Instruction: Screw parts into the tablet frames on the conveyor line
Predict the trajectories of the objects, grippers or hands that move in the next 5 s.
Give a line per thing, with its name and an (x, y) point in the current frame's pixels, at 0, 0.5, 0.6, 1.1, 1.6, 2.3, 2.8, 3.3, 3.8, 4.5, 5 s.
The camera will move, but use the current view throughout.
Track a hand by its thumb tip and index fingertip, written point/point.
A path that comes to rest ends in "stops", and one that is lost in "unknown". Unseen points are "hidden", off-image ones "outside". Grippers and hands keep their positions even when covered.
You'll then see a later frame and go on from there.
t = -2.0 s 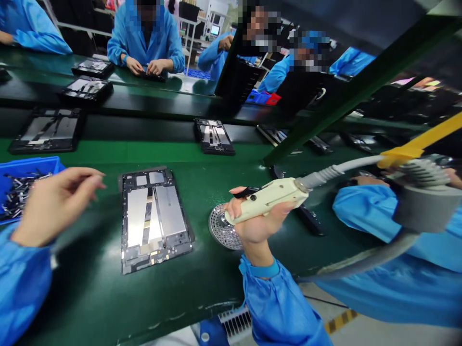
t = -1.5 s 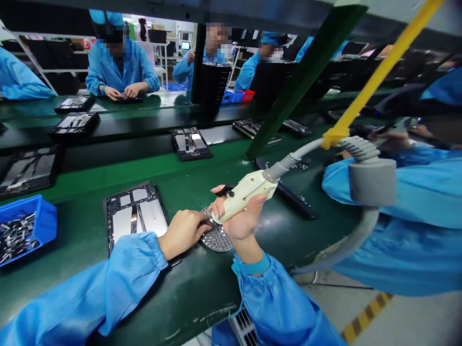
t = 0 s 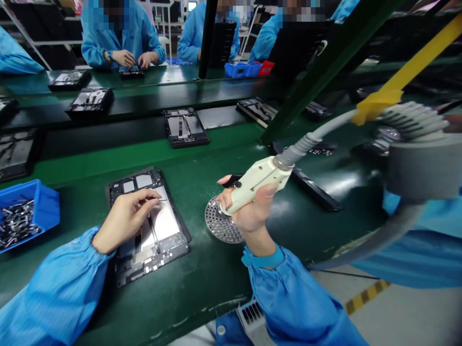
cream electric screwdriver: (258, 183) (255, 183) (256, 183) (266, 182) (254, 181) (143, 253) (133, 256) (274, 190) (259, 184) (250, 187) (225, 185)
small black wired part: (159, 200) hidden hidden hidden (141, 201) (126, 216) (167, 213) (161, 218) (133, 190) (116, 180) (127, 185)
left hand: (159, 198)/(160, 201) (202, 225)/(213, 220) (204, 226)/(212, 221) (197, 223)/(209, 213) (138, 205)/(136, 201) (120, 217)/(125, 217) (163, 213)/(168, 215) (159, 217)/(162, 220) (131, 187)/(127, 187) (118, 178)/(116, 182) (123, 186)/(124, 188)
right hand: (275, 185)/(223, 182) (268, 183)/(222, 182) (270, 183)/(220, 183) (281, 183)/(229, 180) (262, 183)/(225, 184) (145, 293)/(126, 250) (122, 298)/(123, 259) (310, 201)/(230, 191) (280, 186)/(223, 185) (262, 197)/(224, 189) (231, 171)/(207, 171)

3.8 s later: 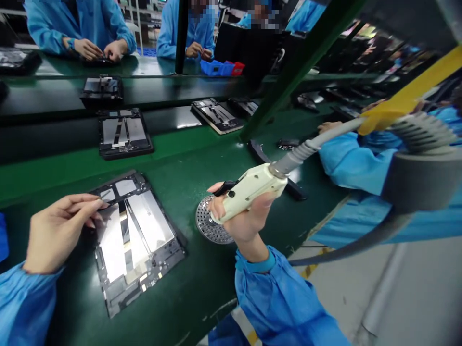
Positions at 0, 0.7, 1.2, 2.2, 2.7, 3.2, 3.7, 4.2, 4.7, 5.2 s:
cream electric screwdriver: (249, 190) (240, 193) (215, 193) (40, 163) (46, 162) (61, 151) (54, 152) (57, 152) (42, 164) (35, 166)
small black wired part: (107, 203) (83, 193) (98, 196) (103, 197) (102, 197) (97, 196) (103, 199) (101, 199) stops
left hand: (104, 201)/(99, 199) (85, 191)/(83, 194) (93, 197)/(95, 200) (97, 198)/(103, 197) (95, 198)/(101, 198) (94, 203)/(99, 194) (98, 201)/(104, 201) (92, 201)/(103, 198) stops
right hand: (272, 193)/(212, 191) (254, 204)/(212, 195) (222, 179)/(193, 177) (20, 153)/(43, 178) (20, 151)/(43, 173) (51, 138)/(49, 164) (43, 137)/(40, 162) (52, 137)/(44, 164) (19, 154)/(39, 176) (5, 158)/(35, 180)

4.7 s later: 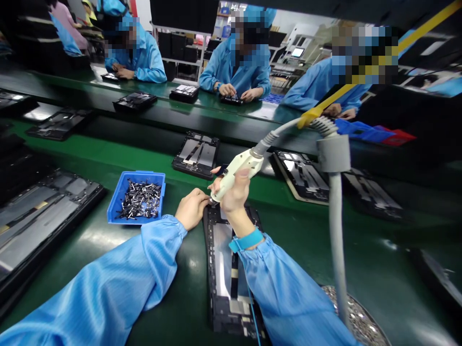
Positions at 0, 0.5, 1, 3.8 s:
cream electric screwdriver: (237, 173) (234, 174) (240, 173) outside

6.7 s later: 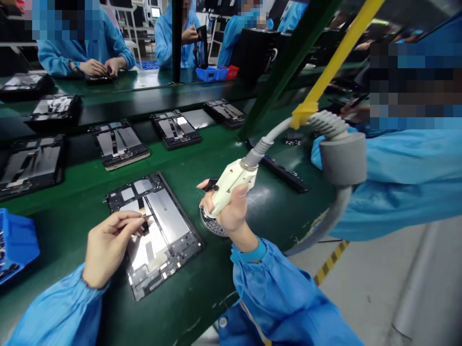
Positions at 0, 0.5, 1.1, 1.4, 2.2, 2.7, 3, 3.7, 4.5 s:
cream electric screwdriver: (232, 185) (228, 187) (230, 185) (227, 187) (97, 161) (84, 164) (82, 166) (96, 155) (90, 157)
small black wired part: (146, 217) (111, 201) (109, 202) (106, 202) (122, 195) stops
left hand: (145, 218)/(138, 216) (111, 202)/(108, 201) (109, 201)/(104, 201) (109, 200)/(105, 200) (118, 195)/(120, 196) (118, 197)/(124, 196) (118, 197)/(124, 198) (123, 199)/(122, 195) (119, 197)/(125, 197)
right hand: (242, 186)/(203, 186) (238, 187)/(201, 188) (239, 185)/(200, 188) (237, 185)/(204, 190) (89, 151)/(86, 172) (72, 154)/(76, 173) (70, 157)/(77, 175) (92, 141)/(82, 162) (83, 144)/(77, 165)

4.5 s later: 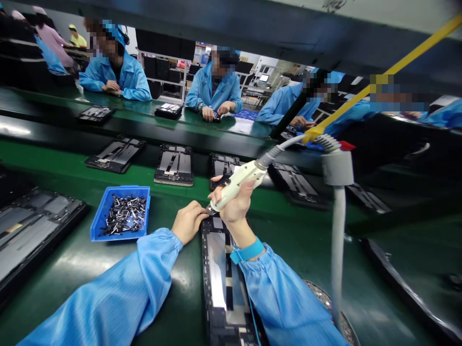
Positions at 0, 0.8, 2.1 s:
cream electric screwdriver: (238, 185) (241, 184) (257, 184)
left hand: (205, 213)/(209, 215) (205, 212)/(210, 215) (197, 210)/(200, 213)
right hand: (252, 178)/(215, 181) (261, 179)/(218, 180) (281, 188)/(229, 181)

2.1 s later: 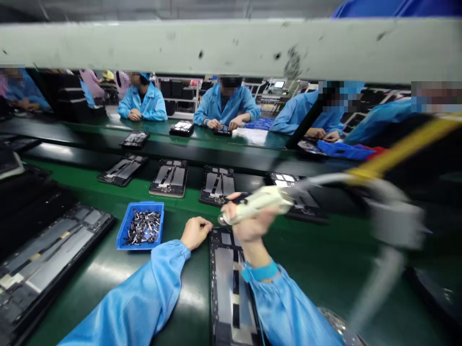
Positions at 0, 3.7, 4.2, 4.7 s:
cream electric screwdriver: (256, 205) outside outside outside
open tablet frame: hidden (200, 170) (239, 283) (239, 283)
left hand: (208, 224)/(212, 226) (191, 166)/(185, 168) (216, 286)/(198, 252) (244, 272)/(235, 272)
right hand: (274, 210)/(234, 200) outside/(407, 323) outside/(395, 334) outside/(416, 338)

